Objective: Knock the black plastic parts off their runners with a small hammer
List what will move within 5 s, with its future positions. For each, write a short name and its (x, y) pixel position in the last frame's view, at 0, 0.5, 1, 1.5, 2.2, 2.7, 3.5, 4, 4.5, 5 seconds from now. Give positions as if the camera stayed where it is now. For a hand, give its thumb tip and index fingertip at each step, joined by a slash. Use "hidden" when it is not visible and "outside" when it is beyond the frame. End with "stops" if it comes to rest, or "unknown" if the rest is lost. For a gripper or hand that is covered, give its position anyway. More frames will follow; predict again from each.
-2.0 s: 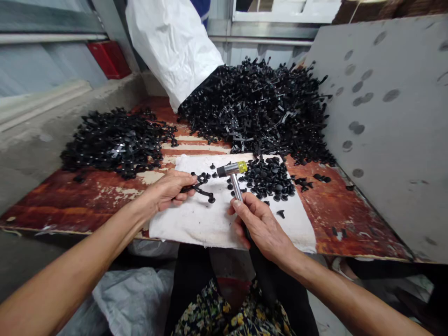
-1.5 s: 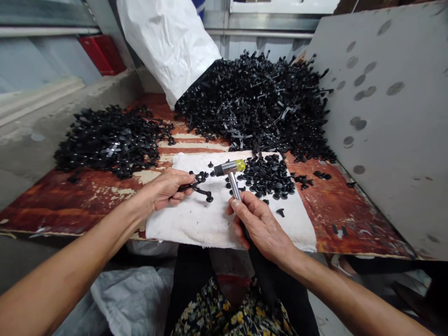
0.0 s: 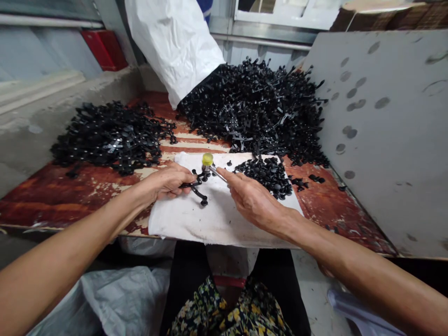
small hammer with yellow tip and black handle: (228, 182) (236, 174) (232, 183) (235, 174) (227, 181) (227, 182) (223, 183) (231, 184) (244, 203) (244, 201)
black branched plastic runner: (194, 185) (193, 185) (190, 182) (190, 181) (188, 181) (187, 181) (196, 198) (196, 179) (197, 172) (197, 172)
left hand: (198, 180)/(192, 183) (199, 180)/(191, 183) (197, 180)/(191, 180) (198, 181)/(189, 179) (194, 181)/(188, 178) (196, 184)/(186, 180) (204, 191)/(197, 193) (205, 172)/(197, 174) (202, 168)/(195, 169) (202, 167)/(195, 169)
right hand: (233, 191)/(215, 170) (238, 182)/(219, 155) (237, 190)/(216, 169) (237, 183)/(219, 157) (235, 189)/(213, 169) (234, 191)/(214, 169) (210, 179)/(215, 182) (216, 171)/(222, 182) (232, 199)/(237, 207) (233, 198)/(237, 205)

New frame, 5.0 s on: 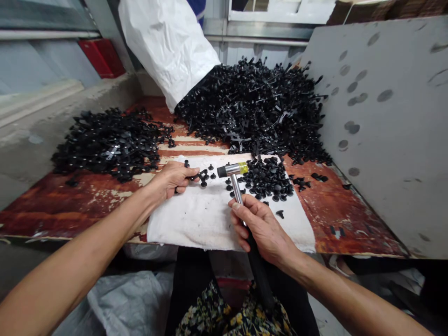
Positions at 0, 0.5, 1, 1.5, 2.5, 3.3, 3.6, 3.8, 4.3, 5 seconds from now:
small hammer with yellow tip and black handle: (241, 205) (238, 203) (232, 176) (231, 175) (357, 206) (374, 204) (375, 208) (374, 208) (373, 211) (363, 212)
black branched plastic runner: hidden hidden hidden hidden hidden hidden hidden (247, 129) (207, 136) (198, 207)
black branched plastic runner: hidden hidden hidden hidden hidden hidden hidden (240, 136) (201, 148) (179, 183)
left hand: (199, 171)/(192, 173) (201, 172)/(194, 171) (201, 172)/(195, 171) (201, 174)/(195, 171) (155, 105)/(146, 108) (285, 144)/(284, 142) (271, 129)/(270, 129) (258, 117)/(253, 115) (216, 121)/(215, 120) (205, 192)/(206, 188)
right hand: (229, 203)/(235, 209) (233, 200)/(226, 196) (232, 184)/(214, 159) (233, 183)/(215, 158) (350, 185)/(349, 184) (370, 187)/(357, 183) (374, 188)/(359, 184) (369, 190)/(359, 185) (365, 196)/(358, 188) (351, 191)/(353, 194)

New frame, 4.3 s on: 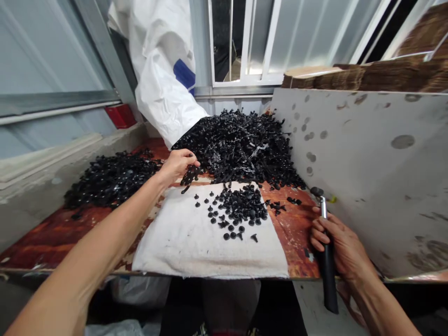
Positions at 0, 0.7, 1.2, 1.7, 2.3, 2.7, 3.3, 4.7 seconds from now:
small hammer with yellow tip and black handle: (326, 231) (317, 232) (245, 275) (236, 285) (246, 280) (250, 280) (276, 276) (262, 252)
black branched plastic runner: (191, 173) (174, 232) (222, 274) (217, 287) (228, 285) (230, 265) (214, 250) (211, 250)
black branched plastic runner: (187, 182) (168, 212) stops
left hand: (198, 161)/(196, 161) (179, 219)/(183, 216) (240, 256)/(237, 251) (231, 272)/(227, 267) (217, 319)/(231, 287) (231, 272)/(228, 288) (231, 238)/(217, 250) (226, 238)/(216, 251)
right hand: (313, 217)/(315, 211) (304, 214)/(309, 217) (229, 280)/(225, 260) (224, 290)/(223, 281) (226, 273)/(232, 274) (235, 259)/(237, 268) (267, 260)/(261, 259) (265, 262)/(247, 226)

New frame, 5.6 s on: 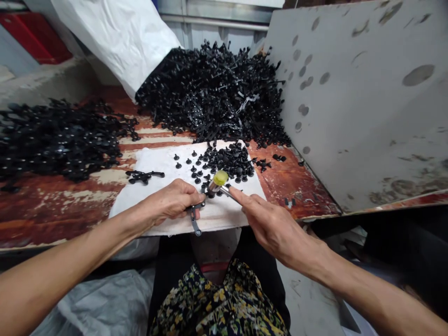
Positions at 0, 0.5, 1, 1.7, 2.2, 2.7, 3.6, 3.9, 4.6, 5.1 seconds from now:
small hammer with yellow tip and black handle: (241, 203) (241, 197) (243, 196) (267, 205) (266, 204) (260, 201) (265, 199) (267, 196) (261, 199) (262, 200)
black branched plastic runner: (193, 210) (211, 220) (208, 206) (205, 194) (206, 193) (205, 194) (205, 194) (198, 199) (212, 205) (213, 203)
left hand: (207, 199)/(199, 210) (223, 215)/(209, 231) (227, 203)/(209, 200) (212, 188)/(207, 191) (212, 188)/(206, 190) (213, 186)/(206, 188) (213, 187)/(206, 190) (204, 186)/(205, 191) (218, 187)/(217, 197) (223, 189)/(215, 198)
right hand: (251, 215)/(230, 184) (226, 199)/(229, 202) (228, 192)/(232, 197) (256, 197)/(255, 204) (257, 196)/(254, 203) (259, 206)/(242, 179) (260, 209)/(242, 180) (264, 200)/(253, 175) (260, 198)/(252, 179) (261, 198)/(252, 179)

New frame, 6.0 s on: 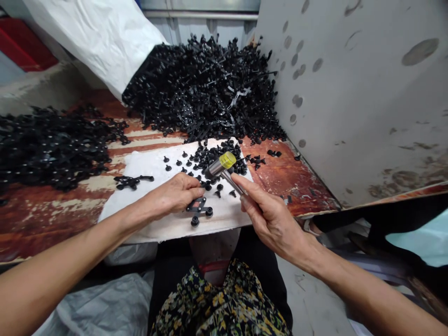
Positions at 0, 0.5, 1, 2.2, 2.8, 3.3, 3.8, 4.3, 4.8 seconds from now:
small hammer with yellow tip and black handle: (246, 198) (235, 193) (242, 189) (240, 207) (252, 213) (249, 200) (264, 204) stops
black branched plastic runner: (196, 206) (194, 207) (194, 209) (211, 202) (192, 215) (190, 212) (196, 205) stops
left hand: (207, 194)/(195, 204) (204, 193)/(193, 203) (204, 194)/(193, 204) (215, 201)/(208, 212) (203, 213)/(187, 230) (206, 206)/(190, 222) (209, 200)/(195, 209) stops
right hand: (245, 200)/(228, 176) (244, 199)/(221, 176) (244, 201)/(220, 175) (226, 203)/(230, 209) (252, 220)/(237, 195) (246, 202)/(236, 183) (258, 198)/(250, 187) stops

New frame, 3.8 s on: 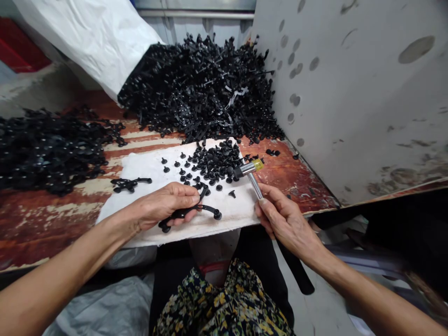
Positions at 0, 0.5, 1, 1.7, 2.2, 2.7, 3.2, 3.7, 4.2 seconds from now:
small hammer with yellow tip and black handle: (265, 204) (265, 204) (262, 205) (237, 196) (234, 197) (270, 193) (269, 194) (270, 194) (227, 191)
black branched plastic runner: (129, 184) (129, 184) (129, 184) (129, 184) (129, 184) (129, 184) (115, 178) (155, 204) (158, 199)
left hand: (209, 201)/(195, 210) (210, 202)/(196, 211) (211, 204)/(195, 212) (204, 205)/(192, 211) (205, 204)/(193, 213) (62, 137)/(63, 144) (130, 179)/(117, 179) (180, 185)/(166, 187) (173, 197)/(171, 188)
right hand: (258, 198)/(250, 188) (259, 197)/(250, 187) (258, 200)/(249, 188) (246, 208)/(220, 175) (244, 212)/(220, 183) (257, 180)/(261, 171) (259, 180)/(260, 170) (262, 182)/(260, 168) (232, 199)/(212, 178)

